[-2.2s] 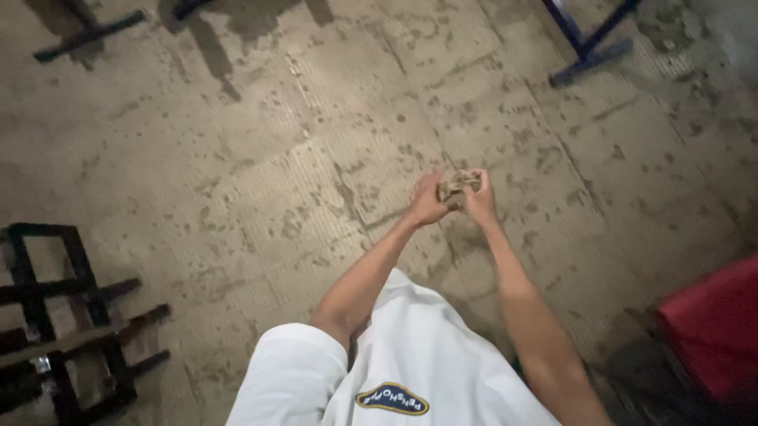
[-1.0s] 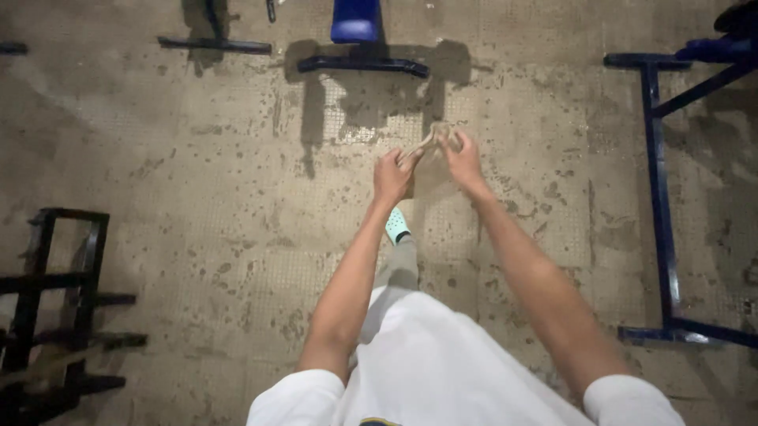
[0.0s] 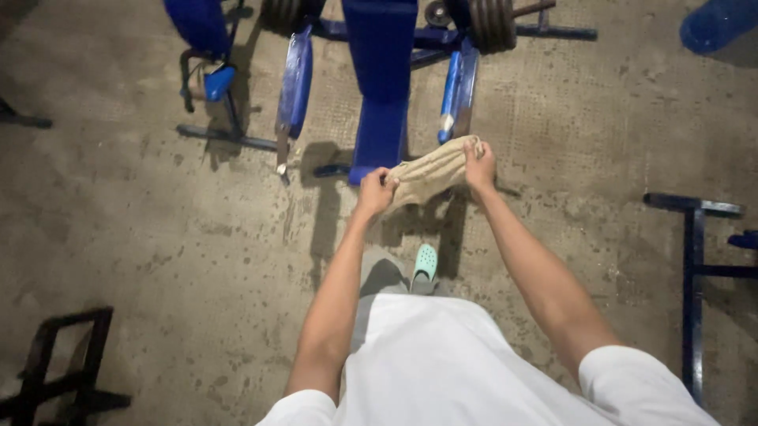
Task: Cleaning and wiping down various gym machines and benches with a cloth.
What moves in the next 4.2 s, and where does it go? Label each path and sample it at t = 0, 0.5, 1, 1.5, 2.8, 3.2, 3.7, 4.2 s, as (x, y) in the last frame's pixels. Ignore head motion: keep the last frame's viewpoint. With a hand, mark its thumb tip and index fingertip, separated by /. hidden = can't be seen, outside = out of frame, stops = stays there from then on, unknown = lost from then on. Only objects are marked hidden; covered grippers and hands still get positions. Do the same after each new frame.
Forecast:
beige cloth: (431, 172) (460, 129) (454, 126) (448, 145) (446, 104) (454, 127) (440, 67) outside
left hand: (399, 183)/(396, 177) (430, 121)/(429, 115) (423, 113)/(423, 98) outside (416, 19)/(420, 6) (445, 134)/(426, 123) (427, 60)/(419, 57) outside
right hand: (467, 141)/(471, 143) (495, 118)/(503, 123) (490, 128)/(505, 127) (466, 142)/(485, 141) (477, 84)/(484, 85) (486, 142)/(492, 139) (465, 40)/(465, 53) outside

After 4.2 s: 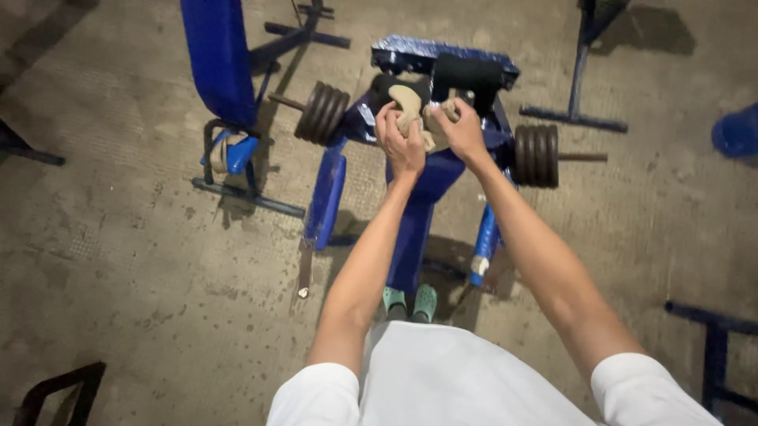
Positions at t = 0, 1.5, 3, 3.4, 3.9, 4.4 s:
beige cloth: (417, 116) (254, 293) outside outside outside outside
black foam roller pad: (396, 88) (241, 263) outside outside outside outside
black foam roller pad: (468, 75) (293, 230) outside outside outside outside
left hand: (411, 118)/(400, 112) (232, 260)/(207, 262) outside outside outside outside
right hand: (433, 109)/(443, 115) (298, 247)/(294, 215) outside outside outside outside

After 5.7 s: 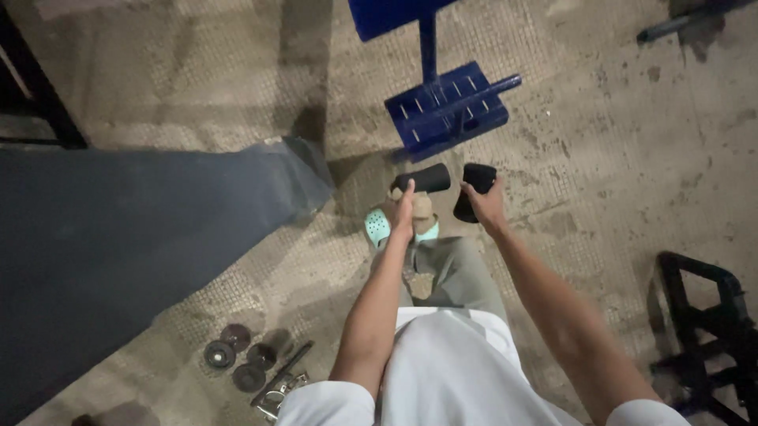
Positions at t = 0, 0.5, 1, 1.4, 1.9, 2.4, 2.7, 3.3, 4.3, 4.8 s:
beige cloth: (419, 209) (426, 170) (416, 173) (415, 184) (408, 187) (412, 184) (402, 172) (409, 177) (439, 122) (453, 127)
black foam roller pad: (423, 180) (439, 175) (434, 174) (431, 184) (423, 184) (431, 174) (434, 173) (433, 174) (440, 161) (473, 148)
black foam roller pad: (475, 192) (470, 168) (458, 174) (454, 176) (447, 173) (455, 182) (456, 183) (455, 184) (458, 174) (482, 165)
left hand: (410, 185)/(402, 192) (445, 173)/(418, 153) (441, 167)/(430, 156) (435, 176)/(421, 160) (427, 182)/(419, 160) (412, 168)/(412, 150) (390, 160)/(388, 148) (398, 174)/(400, 162) (440, 123)/(439, 108) (454, 120)/(455, 107)
right hand: (463, 187)/(488, 176) (461, 170)/(479, 148) (455, 170)/(455, 159) (449, 172)/(448, 157) (445, 178)/(441, 159) (460, 189)/(446, 165) (460, 190)/(446, 168) (459, 191)/(445, 167) (460, 179)/(451, 158) (481, 169)/(478, 148)

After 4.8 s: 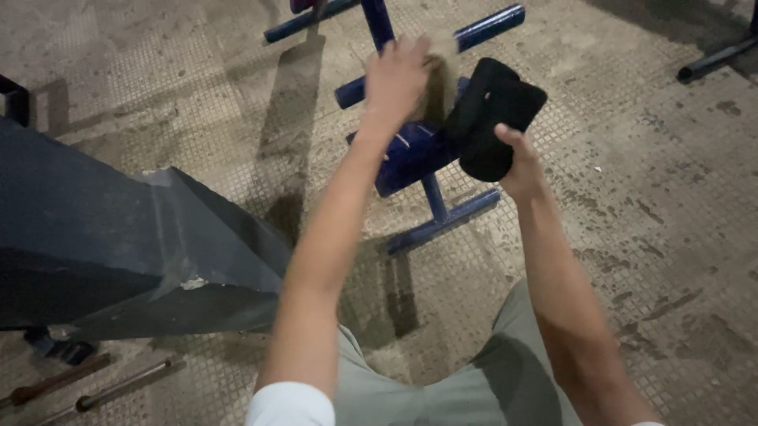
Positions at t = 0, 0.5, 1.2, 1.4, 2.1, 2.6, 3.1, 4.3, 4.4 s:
beige cloth: (434, 80) (417, 79) (474, 52) (422, 78) (372, 184) (341, 185) (302, 165) (304, 154) (307, 154)
black foam roller pad: (476, 97) (443, 124) (468, 134) (452, 130) (388, 127) (347, 128) (306, 121) stops
black foam roller pad: (503, 130) (471, 149) (501, 161) (484, 159) (426, 153) (395, 150) (423, 102) (414, 112) (417, 110)
left hand: (431, 64)/(426, 37) (414, 73)/(406, 49) (469, 42)/(463, 17) (400, 70)/(392, 52) (377, 142)/(371, 155) (334, 161)/(312, 145) (282, 139)/(269, 122) (252, 128)/(258, 96) (256, 126)/(261, 95)
right hand: (502, 128)/(489, 105) (466, 154)/(462, 130) (508, 169)/(495, 165) (486, 156)/(467, 130) (432, 147)/(406, 126) (389, 153)/(383, 137) (400, 122)/(459, 73) (393, 126)/(420, 93) (394, 124)/(419, 94)

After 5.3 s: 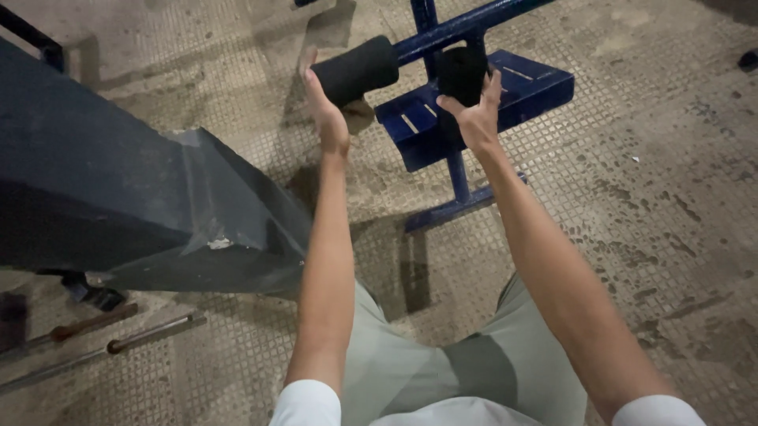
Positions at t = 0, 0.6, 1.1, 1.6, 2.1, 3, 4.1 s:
beige cloth: (355, 117) (361, 114) (354, 114) (351, 128) (353, 120) (420, 108) (420, 129)
black foam roller pad: (354, 71) (360, 69) (366, 67) (365, 67) (363, 67) (356, 67) (368, 61)
left hand: (308, 79)/(313, 46) (315, 76)/(324, 46) (316, 66)/(335, 47) (322, 60)/(322, 51) (329, 64)/(336, 74) (430, 114)/(410, 91) (335, 62)/(327, 51)
right hand: (437, 100)/(461, 66) (436, 104)/(468, 66) (444, 95)/(493, 61) (439, 92)/(467, 62) (436, 91)/(460, 64) (443, 89)/(467, 62) (453, 73)/(458, 74)

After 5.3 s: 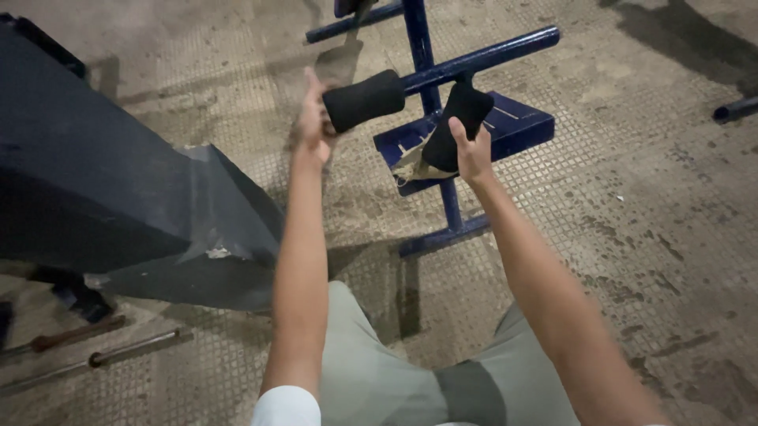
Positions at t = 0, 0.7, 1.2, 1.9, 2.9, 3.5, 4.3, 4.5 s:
black foam roller pad: (364, 101) (365, 98) (364, 96) (368, 95) (376, 92) (382, 89) (373, 96) (371, 97)
black foam roller pad: (457, 127) (449, 130) (446, 128) (451, 130) (446, 130) (441, 133) (439, 126) (434, 126)
left hand: (305, 70)/(334, 74) (342, 97)/(336, 88) (332, 78)/(315, 91) (313, 72)/(346, 61) (332, 70)/(356, 56) (342, 70)/(369, 59) (318, 61)/(356, 57) (327, 62)/(362, 61)
right hand: (453, 117)/(452, 114) (442, 126)/(446, 127) (439, 122)/(442, 118) (445, 125)/(444, 126) (439, 127)/(441, 132) (433, 128)/(440, 141) (418, 144)/(441, 107) (412, 144)/(442, 98)

